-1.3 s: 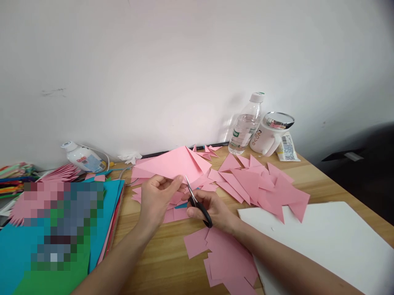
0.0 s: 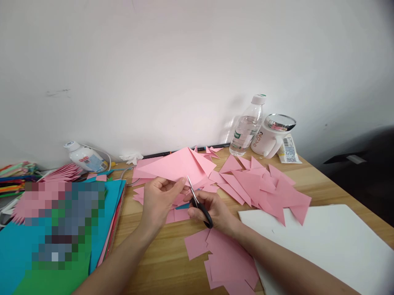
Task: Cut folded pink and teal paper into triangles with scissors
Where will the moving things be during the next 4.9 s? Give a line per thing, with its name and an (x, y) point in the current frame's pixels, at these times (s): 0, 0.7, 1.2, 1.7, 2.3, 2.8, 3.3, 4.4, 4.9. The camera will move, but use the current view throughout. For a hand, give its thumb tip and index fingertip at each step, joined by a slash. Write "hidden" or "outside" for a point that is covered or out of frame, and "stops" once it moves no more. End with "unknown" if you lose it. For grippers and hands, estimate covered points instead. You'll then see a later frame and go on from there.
folded pink paper: (180, 167) (179, 168) (182, 167) (182, 167) (184, 169) (186, 171) (187, 171) (185, 171) (188, 175)
right hand: (188, 217)/(191, 210) (187, 216)/(187, 208) (188, 215)/(191, 211) (188, 213)/(189, 210) (187, 215)/(189, 202) (188, 215)/(194, 203) (188, 214)/(195, 205) (188, 211)/(192, 203) (190, 220)/(189, 205)

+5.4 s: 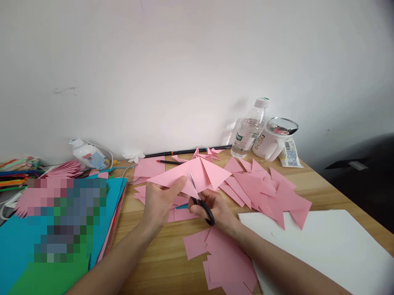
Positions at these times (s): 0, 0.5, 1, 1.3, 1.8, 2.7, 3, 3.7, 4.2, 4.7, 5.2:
right hand: (191, 212)/(195, 207) (191, 212)/(198, 209) (191, 211)/(200, 209) (191, 212)/(200, 210) (189, 214)/(197, 205) (188, 211)/(200, 210) (187, 210)/(202, 211) (187, 209)/(195, 208) (186, 219)/(189, 203) stops

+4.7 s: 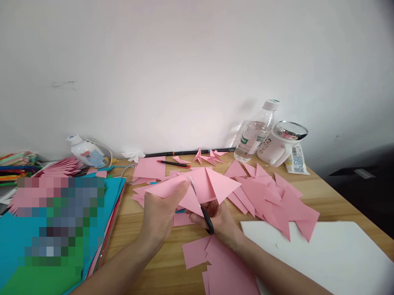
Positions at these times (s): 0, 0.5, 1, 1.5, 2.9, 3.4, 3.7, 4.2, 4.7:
left hand: (189, 187)/(190, 185) (188, 186)/(190, 184) (189, 186)/(190, 178) (186, 183)/(187, 188) (196, 185)/(197, 200) (196, 185)/(197, 198) (195, 184)/(195, 203) (192, 183)/(194, 205) (189, 184)/(188, 203)
right hand: (190, 223)/(198, 206) (188, 224)/(200, 209) (189, 222)/(209, 217) (188, 219)/(203, 217) (190, 219)/(196, 215) (191, 219)/(205, 217) (191, 219)/(193, 205) (191, 215)/(191, 198) (192, 214)/(205, 213)

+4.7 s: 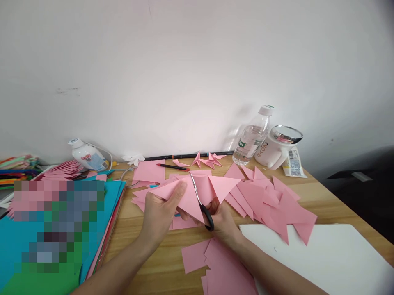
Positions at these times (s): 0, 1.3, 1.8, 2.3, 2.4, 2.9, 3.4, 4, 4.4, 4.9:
black-handled scissors: (202, 206) (188, 207) (198, 212) (211, 193) (214, 193) (220, 191) (223, 189) (218, 197) (217, 197) (196, 215)
folded pink paper: (193, 191) (229, 188) (231, 187) (193, 163) (192, 179) (193, 183) (199, 177) (190, 181) (180, 173) (170, 166)
left hand: (188, 187)/(187, 206) (220, 197)/(224, 188) (218, 184)/(225, 187) (177, 171)/(183, 174) (175, 179)/(183, 186) (185, 190)/(183, 190) (190, 185)/(194, 193) (196, 190)/(195, 196) (188, 181)/(188, 183) (180, 177)/(181, 185)
right hand: (191, 217)/(204, 216) (192, 218)/(192, 222) (195, 216)/(197, 223) (214, 189)/(201, 188) (213, 191)/(206, 190) (205, 194)/(209, 187) (210, 189)/(215, 187) (199, 199)/(204, 190) (201, 198)/(203, 189) (185, 233)/(184, 213)

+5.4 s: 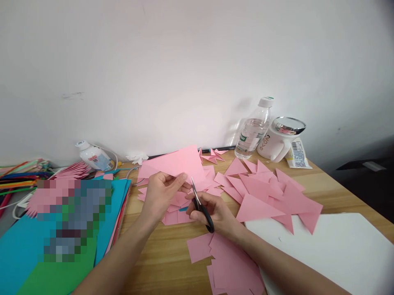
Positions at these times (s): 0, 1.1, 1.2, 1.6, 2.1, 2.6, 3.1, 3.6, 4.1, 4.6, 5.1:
left hand: (189, 174)/(188, 183) (190, 175)/(191, 184) (191, 176)/(190, 184) (190, 175)/(190, 184) (189, 174)/(190, 184) (190, 174)/(191, 184) (194, 178)/(195, 190) (193, 177)/(195, 190) (193, 176)/(194, 190) (188, 174)/(189, 181) (192, 179)/(193, 185)
right hand: (190, 219)/(188, 204) (190, 219)/(186, 202) (190, 218)/(186, 201) (191, 215)/(187, 204) (192, 212)/(188, 204) (191, 211)/(190, 205) (191, 212)/(197, 210) (191, 212)/(198, 210) (192, 210)/(193, 207) (191, 211)/(191, 204) (191, 213)/(199, 209)

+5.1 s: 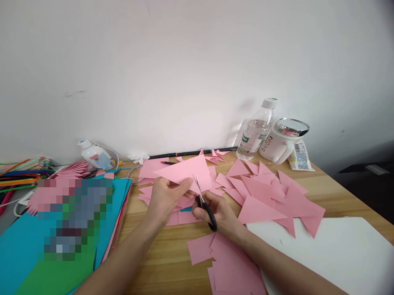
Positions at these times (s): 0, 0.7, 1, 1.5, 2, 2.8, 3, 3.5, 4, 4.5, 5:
folded pink paper: (188, 171) (188, 171) (188, 171) (188, 173) (192, 177) stops
left hand: (194, 180)/(195, 185) (194, 180)/(195, 183) (194, 180)/(194, 183) (190, 176)/(189, 175) (192, 180)/(191, 182) (193, 180)/(193, 186) (194, 180)/(193, 184) (193, 180)/(192, 185) (196, 181)/(196, 186) (196, 181)/(196, 186) (190, 176)/(191, 181)
right hand: (192, 214)/(200, 209) (192, 213)/(202, 212) (193, 211)/(198, 208) (192, 214)/(200, 207) (193, 213)/(200, 209) (193, 212)/(205, 213) (192, 212)/(204, 212) (193, 213)/(203, 211) (194, 212)/(202, 215) (194, 213)/(201, 215) (193, 211)/(206, 222)

